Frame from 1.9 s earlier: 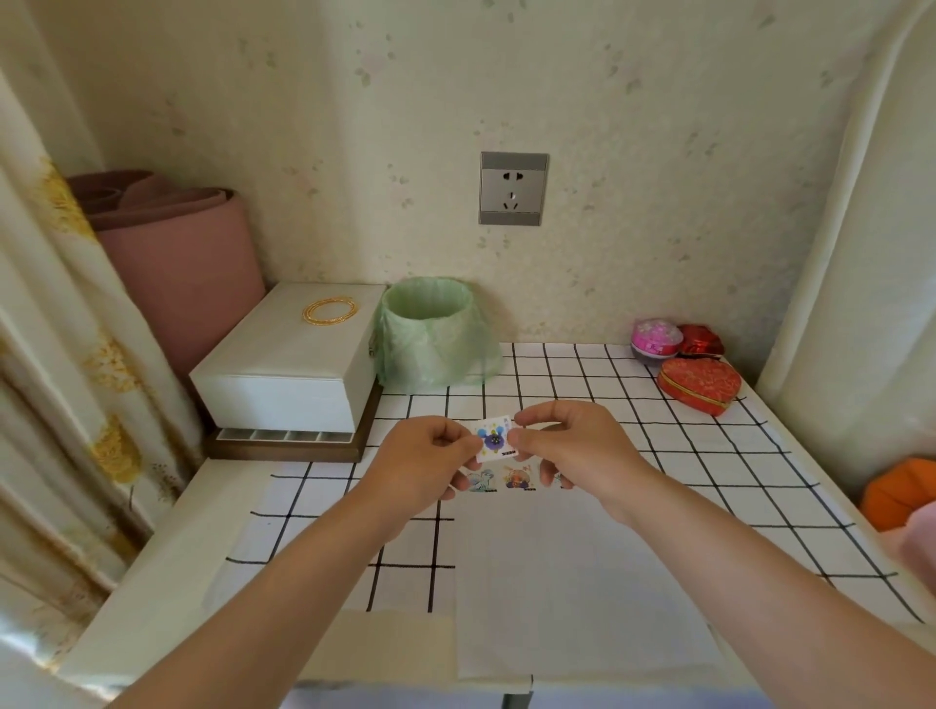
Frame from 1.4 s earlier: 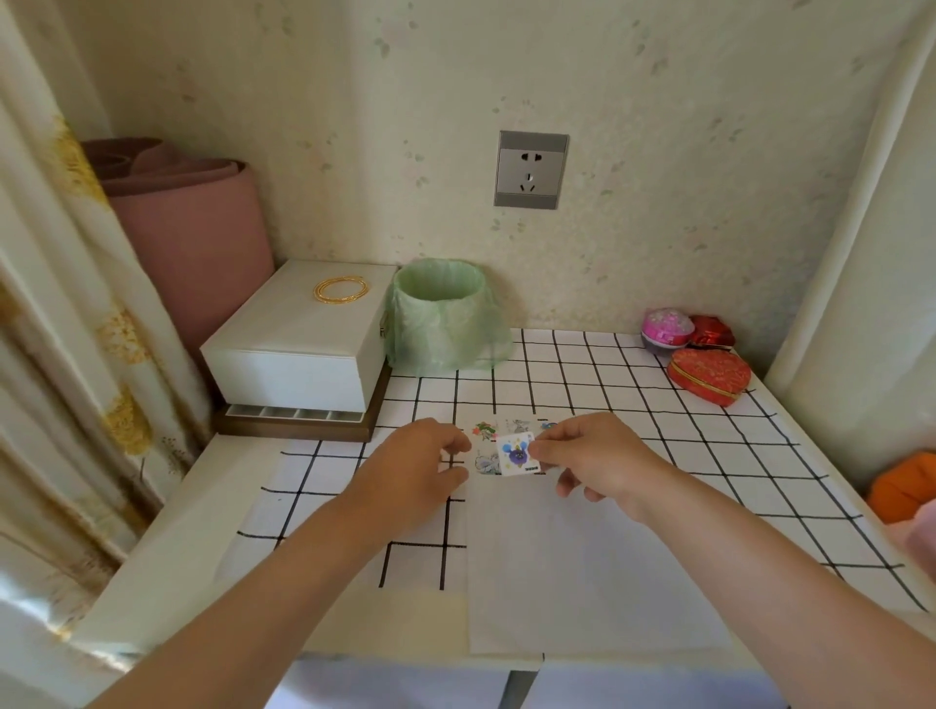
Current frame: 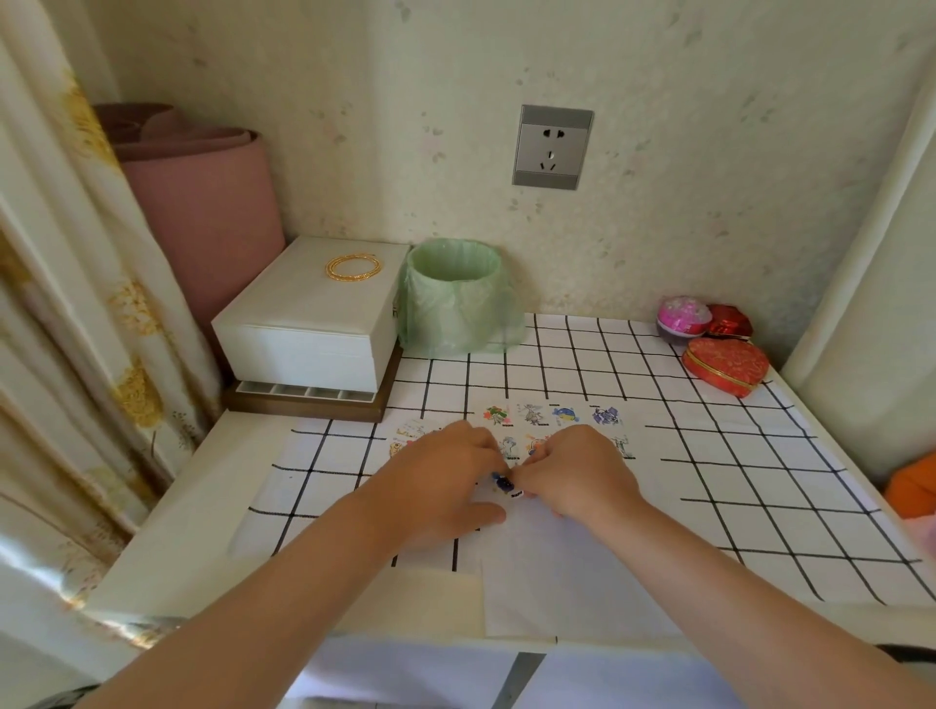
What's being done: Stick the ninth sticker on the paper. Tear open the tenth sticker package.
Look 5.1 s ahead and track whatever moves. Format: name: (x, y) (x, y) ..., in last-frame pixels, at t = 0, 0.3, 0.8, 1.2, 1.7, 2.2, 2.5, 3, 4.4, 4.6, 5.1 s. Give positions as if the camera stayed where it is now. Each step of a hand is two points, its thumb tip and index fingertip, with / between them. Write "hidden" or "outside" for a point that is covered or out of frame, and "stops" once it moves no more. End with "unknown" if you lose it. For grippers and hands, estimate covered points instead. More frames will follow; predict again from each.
yellow-orange cartoon sticker: (398, 447) (398, 447) (398, 447) (398, 447) (398, 447) (398, 447) (398, 447) (398, 447) (405, 447) (409, 449) (418, 457)
left hand: (506, 504)/(514, 464) (498, 502)/(506, 481) (520, 543)/(501, 473) (523, 556)/(507, 465) (531, 560)/(511, 463) (508, 517)/(483, 512) (509, 517)/(489, 489) (531, 536)/(508, 459) (408, 457)/(404, 419) (399, 458)/(401, 414) (414, 462)/(415, 424)
right hand: (512, 482)/(531, 494) (517, 478)/(539, 472) (525, 529)/(516, 498) (531, 543)/(512, 474) (530, 539)/(515, 469) (535, 540)/(515, 471) (536, 536)/(516, 471) (552, 509)/(527, 492) (395, 452)/(408, 442) (400, 453)/(409, 426) (414, 468)/(419, 440)

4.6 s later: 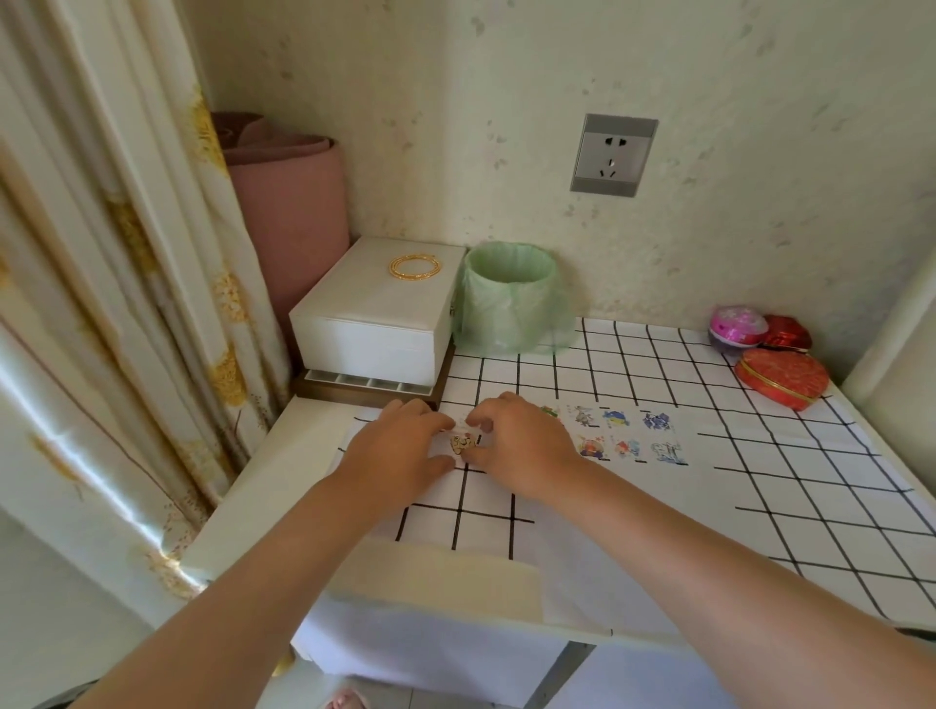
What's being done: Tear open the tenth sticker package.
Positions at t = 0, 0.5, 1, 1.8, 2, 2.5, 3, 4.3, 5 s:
yellow-orange cartoon sticker: (464, 441) (472, 450) (474, 431) (524, 404) (554, 399) (592, 379) (587, 375) (582, 368) (582, 366)
left hand: (457, 449)/(458, 408) (470, 454)/(470, 418) (468, 437)/(464, 420) (517, 391)/(524, 383) (540, 379)/(551, 369) (597, 373)/(594, 364) (598, 370)/(596, 361) (590, 363)/(593, 354) (590, 363)/(597, 351)
right hand: (457, 444)/(465, 419) (471, 459)/(474, 434) (477, 443)/(474, 432) (537, 395)/(532, 393) (562, 390)/(560, 387) (611, 375)/(601, 383) (605, 367)/(594, 378) stops

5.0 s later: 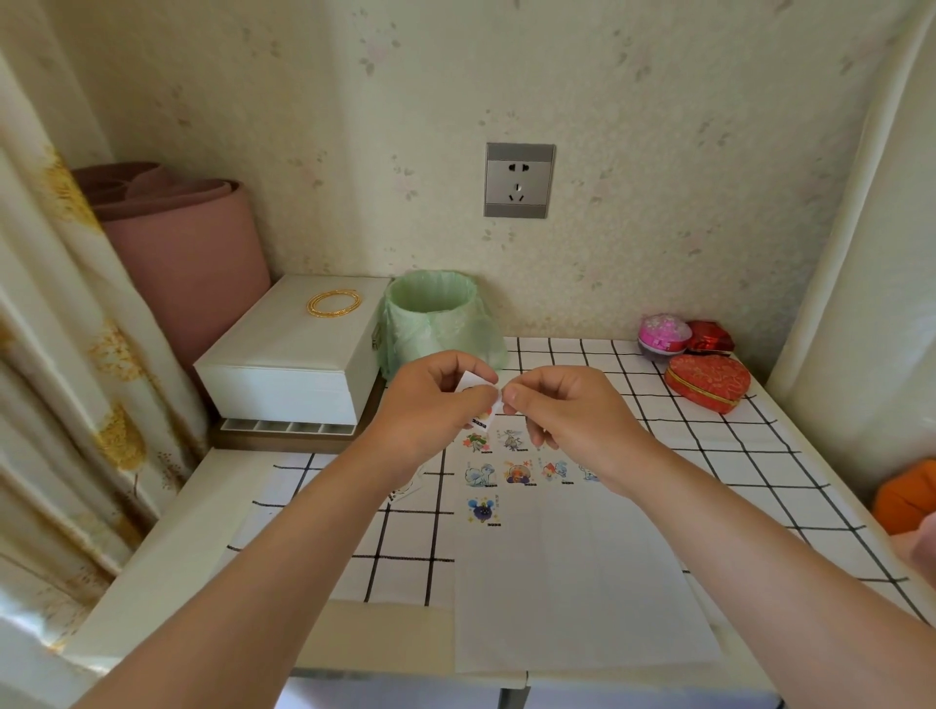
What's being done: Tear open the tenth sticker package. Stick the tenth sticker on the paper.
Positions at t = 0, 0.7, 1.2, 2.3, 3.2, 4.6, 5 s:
yellow-orange cartoon sticker: (480, 398) (491, 396) (496, 394) (505, 397) (415, 384) (490, 401) (520, 390)
white sticker backing paper: hidden hidden hidden (510, 394) (469, 356) hidden hidden
left hand: (492, 393)/(496, 381) (503, 396)/(507, 381) (502, 388)/(499, 362) (505, 390)/(507, 400) (398, 382)/(400, 393) (485, 399)/(487, 413) (490, 394)/(484, 392)
right hand: (507, 388)/(499, 403) (521, 394)/(506, 410) (523, 386)/(504, 401) (514, 390)/(511, 402) (495, 347)/(485, 359) (512, 402)/(508, 405) (536, 398)/(536, 404)

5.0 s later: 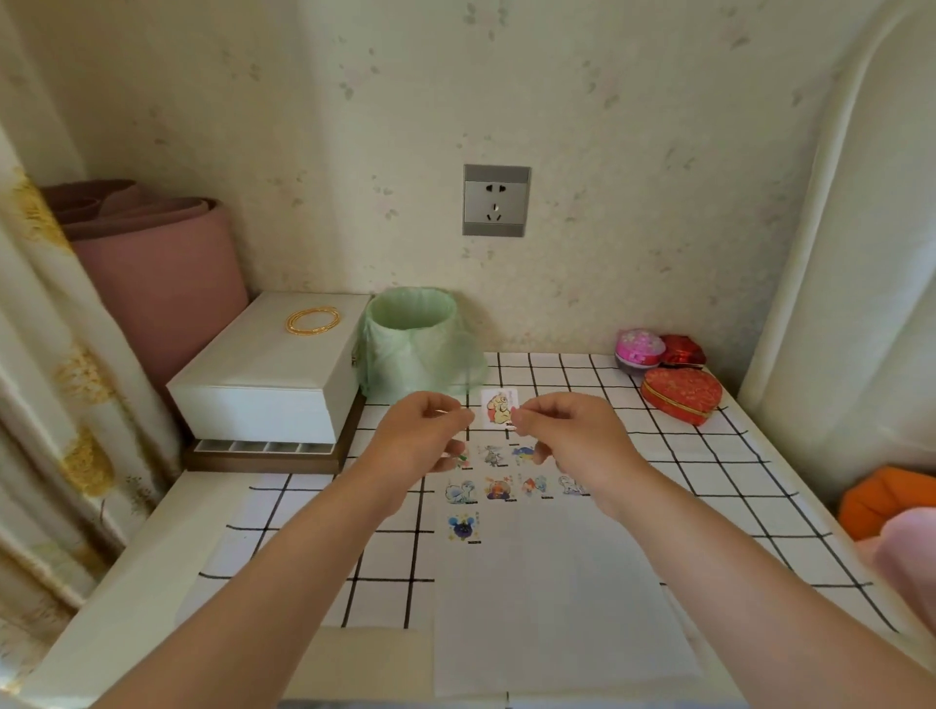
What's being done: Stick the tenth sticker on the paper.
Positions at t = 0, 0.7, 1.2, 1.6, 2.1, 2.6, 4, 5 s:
yellow-orange cartoon sticker: (499, 406) (512, 459) (511, 500) (508, 515) (505, 527) stops
left hand: (469, 411)/(463, 409) (497, 464)/(496, 464) (465, 497)/(479, 471) (489, 556)/(484, 481) (491, 557)/(486, 482) (491, 556)/(485, 481) (496, 574)/(487, 541) (488, 559)/(487, 535)
right hand: (514, 414)/(514, 420) (524, 464)/(526, 462) (525, 504)/(528, 500) (515, 511)/(526, 524) (503, 522)/(516, 532) (501, 523)/(517, 528) (523, 576)/(505, 512) (542, 534)/(535, 539)

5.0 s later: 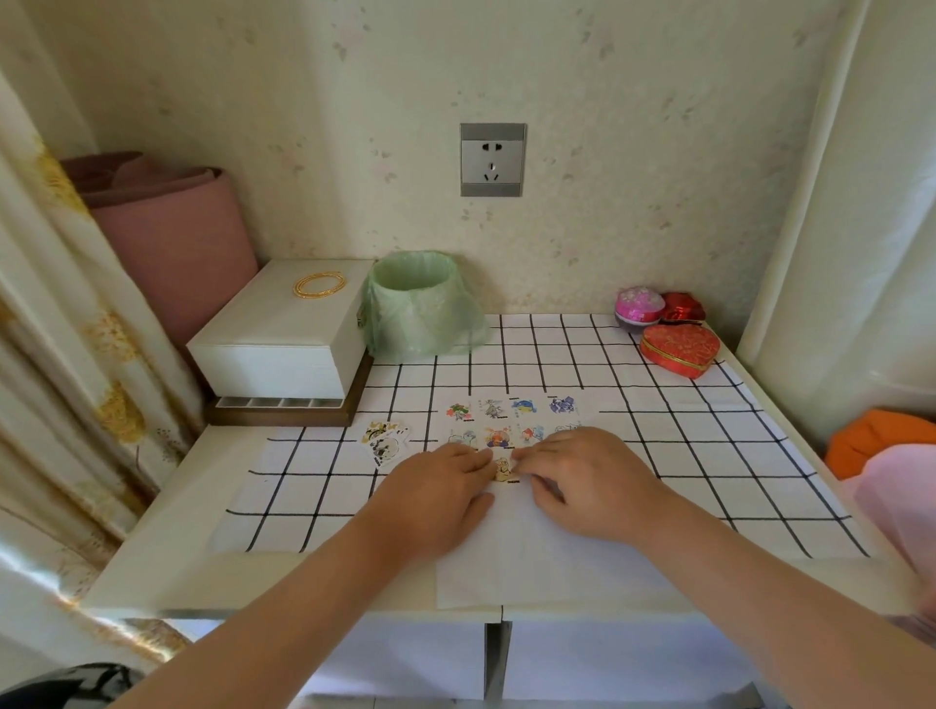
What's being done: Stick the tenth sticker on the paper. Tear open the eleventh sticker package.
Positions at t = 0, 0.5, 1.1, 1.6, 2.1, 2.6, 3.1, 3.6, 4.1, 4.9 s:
black-and-white cartoon sticker: (389, 449) (389, 449) (389, 449) (389, 449) (380, 447) (380, 436) (413, 422) (443, 390) (435, 389) (431, 384)
left hand: (486, 497)/(486, 479) (478, 503)/(490, 481) (484, 487)/(485, 478) (378, 433)/(386, 411) (380, 455)/(379, 429) (371, 427)/(369, 430) (417, 404)/(417, 387) (450, 372)/(454, 368) (442, 374)/(448, 368) (441, 371)/(446, 366)
right hand: (537, 475)/(531, 481) (537, 488)/(507, 480) (513, 464)/(523, 480) (400, 441)/(399, 433) (376, 455)/(391, 445) (391, 423)/(388, 424) (423, 404)/(425, 412) (461, 372)/(454, 384) stops

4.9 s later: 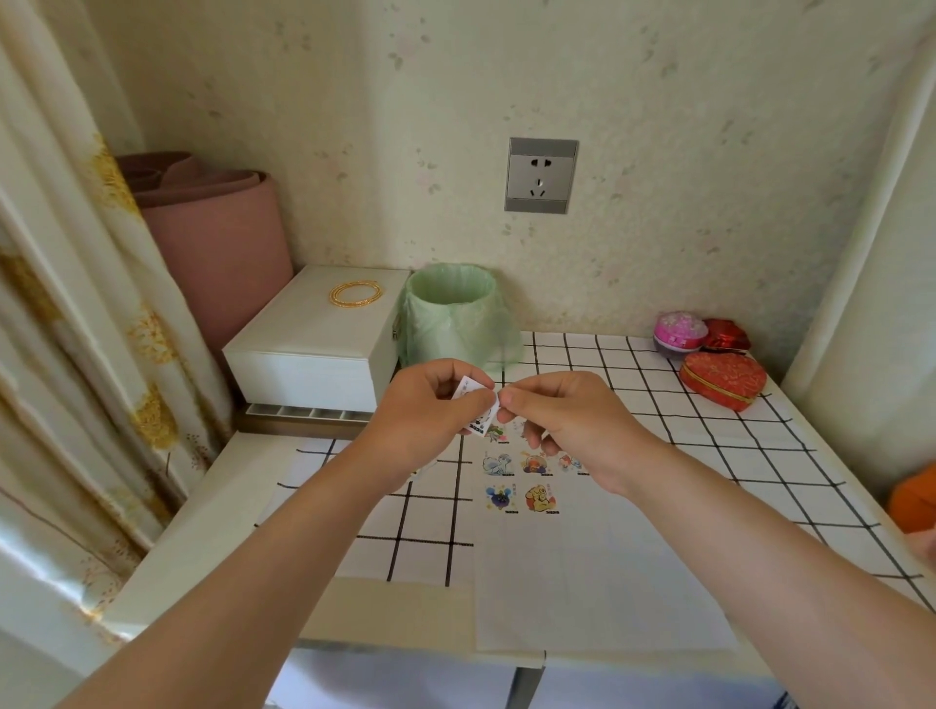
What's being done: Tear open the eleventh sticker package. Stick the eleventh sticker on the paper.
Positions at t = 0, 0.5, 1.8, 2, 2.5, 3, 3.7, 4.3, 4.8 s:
black-and-white cartoon sticker: (477, 406) (482, 405) (501, 398) (498, 397) (497, 400) (499, 393) (419, 354) (400, 340) (489, 380)
white sticker backing paper: hidden hidden hidden hidden hidden (506, 388) (481, 352) hidden hidden
left hand: (488, 394)/(494, 388) (494, 395)/(500, 388) (502, 389)/(505, 393) (494, 388)/(501, 393) (492, 398)/(497, 405) (496, 389)/(504, 400) (398, 360)/(401, 369) (382, 349)/(398, 360) (472, 393)/(489, 399)
right hand: (504, 396)/(496, 405) (511, 396)/(504, 417) (511, 383)/(503, 400) (509, 384)/(499, 398) (504, 391)/(492, 402) (515, 385)/(506, 404) (498, 353)/(492, 365) (460, 280)/(456, 283) (493, 396)/(498, 383)

